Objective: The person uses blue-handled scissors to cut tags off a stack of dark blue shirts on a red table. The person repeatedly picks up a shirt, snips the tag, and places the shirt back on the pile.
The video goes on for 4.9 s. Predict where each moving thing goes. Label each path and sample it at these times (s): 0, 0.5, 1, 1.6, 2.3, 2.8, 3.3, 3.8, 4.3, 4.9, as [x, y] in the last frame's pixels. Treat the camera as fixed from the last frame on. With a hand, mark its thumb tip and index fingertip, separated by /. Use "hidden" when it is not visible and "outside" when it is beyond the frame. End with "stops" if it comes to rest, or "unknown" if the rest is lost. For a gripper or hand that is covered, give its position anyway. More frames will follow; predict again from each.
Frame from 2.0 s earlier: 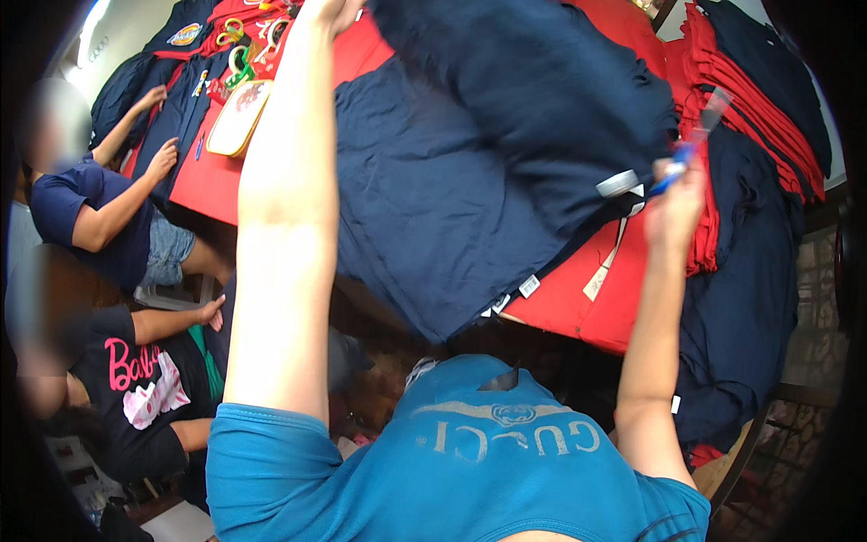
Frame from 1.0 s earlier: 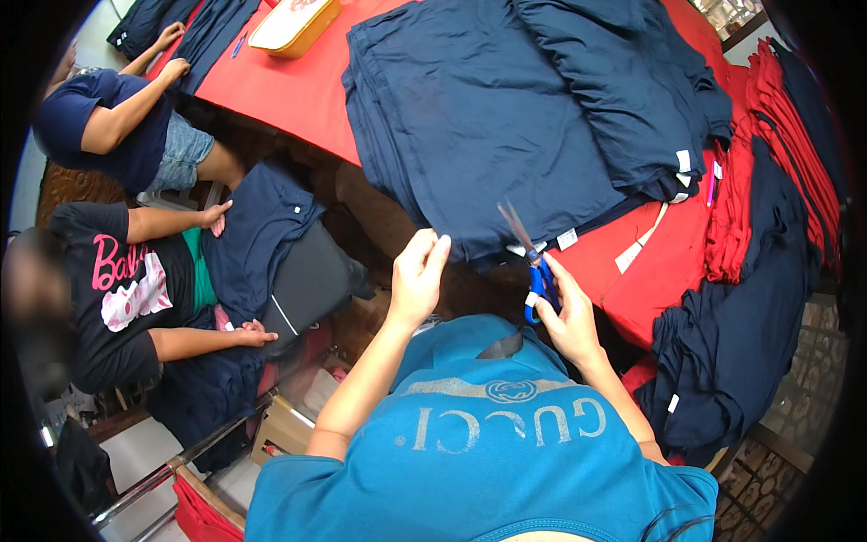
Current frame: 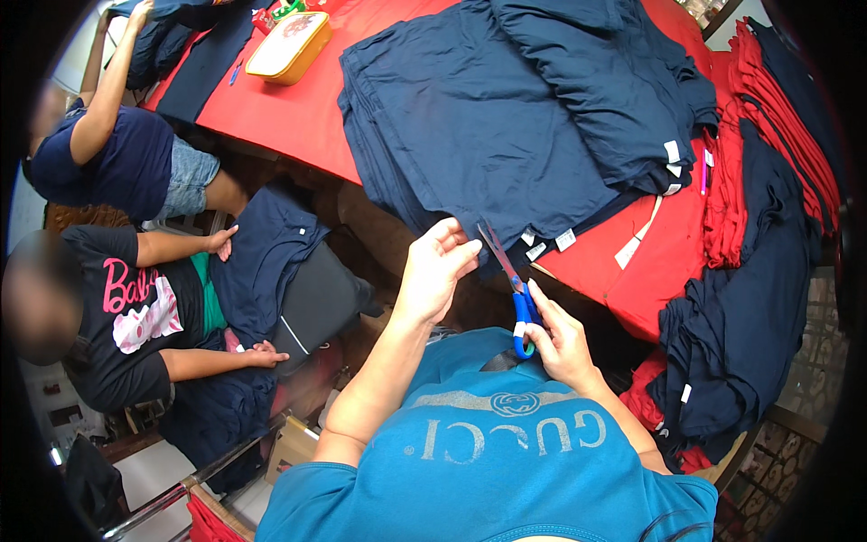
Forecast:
blue-handled scissors: [518, 287] [516, 289] [522, 278] [530, 225] [502, 221] [506, 243] [759, 195] [532, 264] [532, 231] [564, 300]
dark blue shirt: [481, 129] [478, 126] [477, 125] [474, 135] [467, 126] [483, 121] [604, 79] stops
left hand: [477, 244]/[473, 225] [476, 243]/[472, 221] [472, 242]/[470, 221] [483, 239]/[479, 226] [462, 204]/[475, 203] [371, 66]/[378, 66] outside [482, 269]/[471, 284] [479, 256]/[456, 268] [453, 169]/[444, 160]
right hand: [526, 328]/[531, 283] [528, 329]/[522, 291] [540, 308]/[522, 281] [507, 273]/[528, 225] [500, 264]/[507, 221] [519, 280]/[513, 238] [737, 197]/[750, 191] [531, 296]/[538, 262] [533, 267]/[546, 230] [556, 337]/[572, 302]

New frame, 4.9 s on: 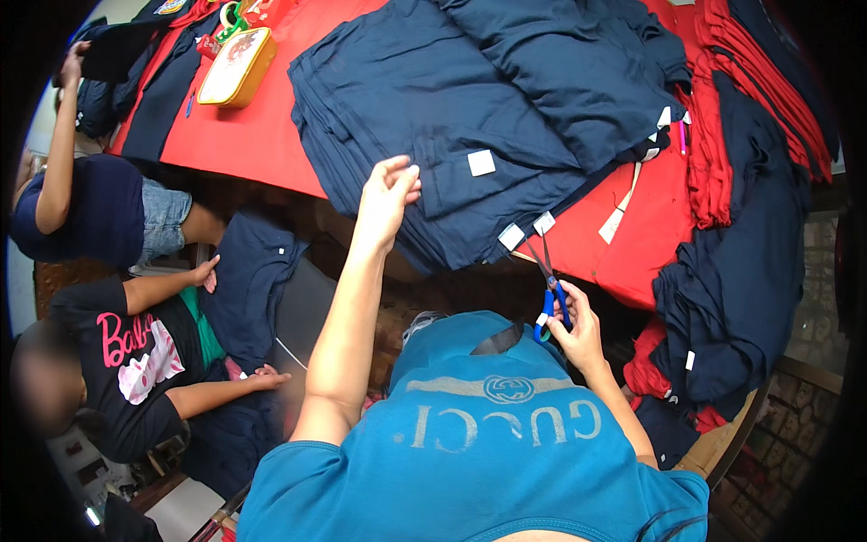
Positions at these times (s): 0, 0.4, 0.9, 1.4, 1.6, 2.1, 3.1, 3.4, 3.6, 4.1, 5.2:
blue-handled scissors: [551, 282] [483, 236] [487, 244] [493, 247] [492, 248] [489, 257] [477, 240] [472, 223] [470, 222] [461, 203] [439, 160]
dark blue shirt: [440, 119] [440, 107] [429, 97] [433, 96] [433, 98] [430, 101] [434, 103] [432, 102] [431, 98] [433, 92] [427, 91]
left hand: [416, 168]/[407, 158] [427, 169]/[430, 176] [436, 192]/[443, 182] [448, 203]/[453, 186] [452, 209]/[453, 184] [443, 218]/[439, 185] [435, 207]/[434, 175] [441, 208]/[437, 166] [428, 189]/[425, 154] [421, 170]/[422, 141] [406, 137]/[402, 107]
right hand: [549, 321]/[560, 283] [491, 281]/[500, 237] [497, 288]/[504, 241] [504, 287]/[504, 244] [505, 291]/[502, 247] [503, 298]/[498, 254] [492, 281]/[486, 241] [485, 262]/[480, 223] [482, 260]/[479, 218] [477, 239]/[473, 197] [457, 199]/[453, 158]

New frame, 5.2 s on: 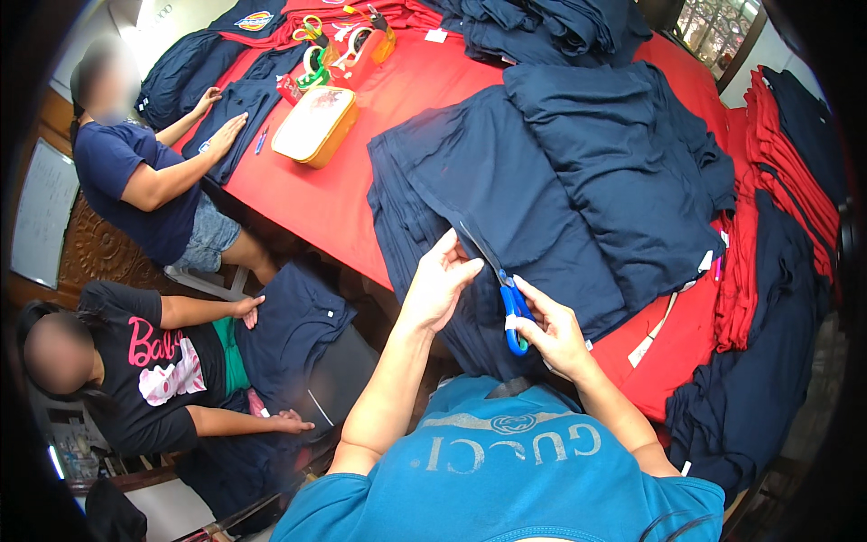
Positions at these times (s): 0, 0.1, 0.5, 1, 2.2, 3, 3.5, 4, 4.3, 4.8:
blue-handled scissors: [504, 283] [505, 277] [516, 272] [511, 285] [535, 237] [599, 290] [490, 331] [713, 308] [554, 388] [541, 379]
dark blue shirt: [501, 206] [500, 205] [500, 211] [499, 207] [490, 214] [500, 231] [509, 230] [619, 173] stops
left hand: [481, 261]/[480, 228] [485, 263]/[483, 227] [469, 244]/[472, 223] [482, 258]/[483, 236] [514, 280]/[509, 276] [501, 290]/[505, 257] [453, 393]/[451, 379] [487, 355]/[482, 360] [499, 361]/[483, 369] [506, 330]/[504, 325]
right hand: [513, 323]/[516, 281] [516, 317]/[516, 278] [522, 312]/[521, 277] [521, 324]/[525, 280] [532, 281]/[541, 239] [589, 324]/[599, 285] [528, 333]/[512, 302] [699, 305]/[713, 288] [549, 418]/[562, 382] [540, 415]/[558, 379]

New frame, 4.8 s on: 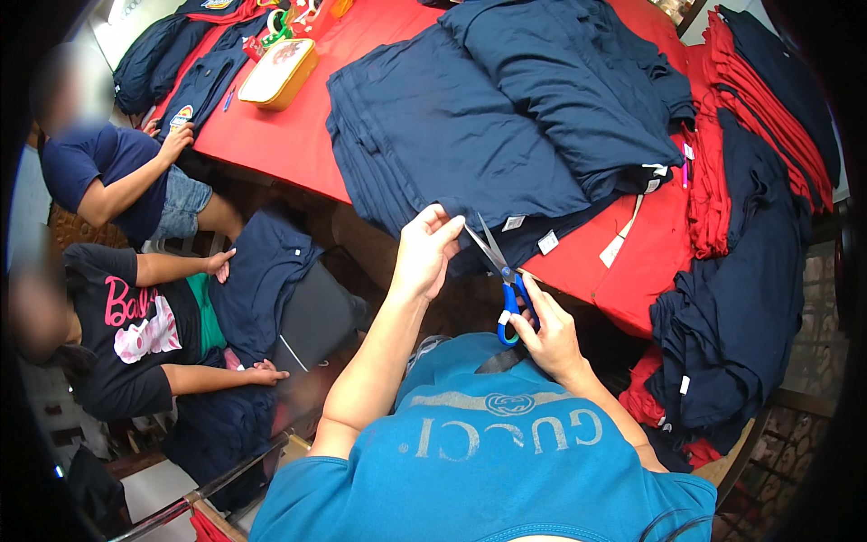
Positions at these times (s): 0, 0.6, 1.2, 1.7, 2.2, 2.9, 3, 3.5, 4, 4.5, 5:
blue-handled scissors: [508, 275] [501, 275] [502, 271] [495, 264] [490, 253] [471, 237] [468, 231] [484, 196] [455, 200] [511, 158] [411, 107]
dark blue shirt: [458, 135] [460, 135] [461, 134] [459, 136] [458, 134] [455, 130] [451, 130] [447, 130] [446, 134] [452, 144] [432, 124]
left hand: [462, 217]/[459, 214] [472, 232]/[470, 221] [474, 246]/[473, 220] [462, 239]/[461, 214] [457, 232]/[457, 206] [439, 206]/[443, 183] [440, 208]/[445, 183] [453, 226]/[451, 210] [451, 220]/[452, 232] [360, 93]/[366, 106] [374, 87]/[376, 77]
right hand: [513, 318]/[526, 273] [510, 315]/[516, 273] [514, 311]/[511, 272] [508, 302]/[502, 268] [502, 291]/[498, 257] [484, 271]/[485, 236] [480, 266]/[484, 231] [483, 244]/[496, 196] [468, 235]/[462, 203] [513, 191]/[515, 162] [419, 133]/[426, 104]

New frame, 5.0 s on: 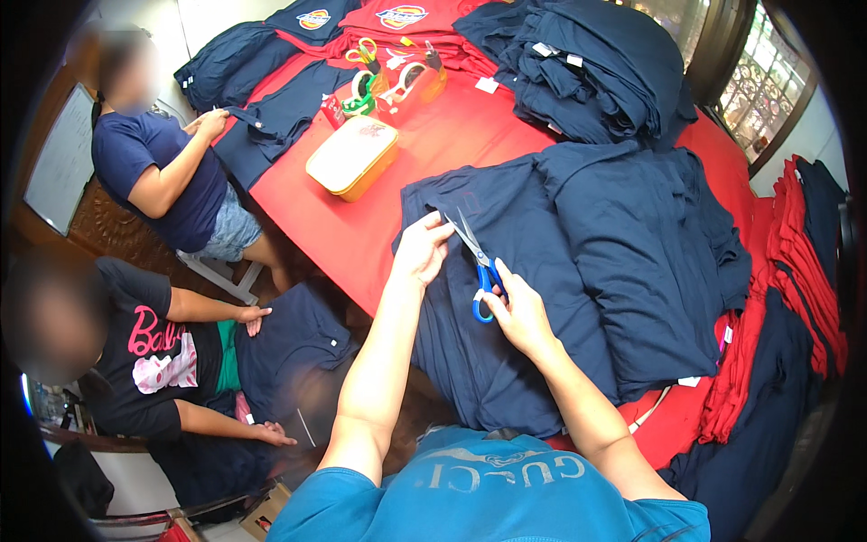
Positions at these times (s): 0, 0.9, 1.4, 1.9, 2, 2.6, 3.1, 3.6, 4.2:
blue-handled scissors: [484, 263] [490, 262] [494, 256] [524, 332] [525, 363] [487, 440] [473, 437] [727, 288] [534, 450]
dark blue shirt: [499, 278] [503, 276] [506, 271] [504, 286] [499, 288] [518, 316] [517, 302] [594, 253] [637, 257]
dark blue shirt: hidden hidden hidden hidden hidden hidden hidden [493, 358] [512, 331]
left hand: [452, 226]/[455, 212] [457, 236]/[452, 212] [472, 246]/[469, 219] [453, 205]/[441, 180] [484, 228]/[469, 195] [438, 366]/[430, 363] [489, 438]/[491, 428] [492, 428]/[480, 436] [489, 397]/[487, 406]
right hand: [485, 297]/[499, 262] [499, 294]/[502, 263] [503, 287]/[505, 258] [533, 363]/[523, 332] [532, 400]/[531, 360] [496, 462]/[505, 432] [502, 447]/[486, 420] [712, 290]/[713, 274] [531, 479]/[554, 446]

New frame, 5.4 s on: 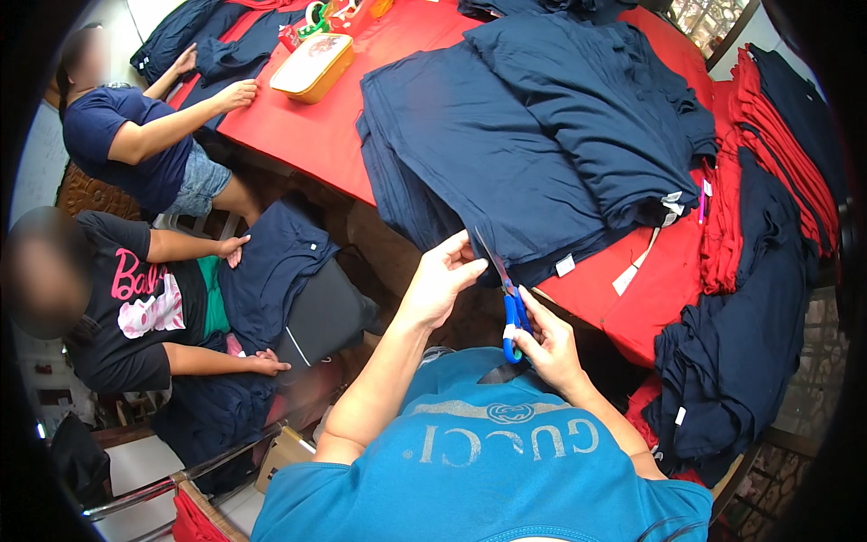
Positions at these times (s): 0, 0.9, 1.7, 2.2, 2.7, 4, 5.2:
blue-handled scissors: [509, 290] [499, 271] [494, 244] [487, 227] [484, 205] [476, 163] [455, 134]
dark blue shirt: [481, 156] [479, 155] [474, 148] [471, 139] [473, 138] [467, 125] [457, 117]
left hand: [484, 261]/[488, 235] [473, 245]/[474, 213] [458, 201]/[463, 184] [457, 190]/[460, 167] [456, 171]/[459, 149] [444, 128]/[445, 108] [430, 111]/[427, 90]
right hand: [517, 330]/[521, 288] [507, 312]/[511, 271] [501, 280]/[499, 251] [498, 258]/[497, 228] [496, 241]/[498, 209] [486, 194]/[482, 170] [467, 161]/[464, 138]

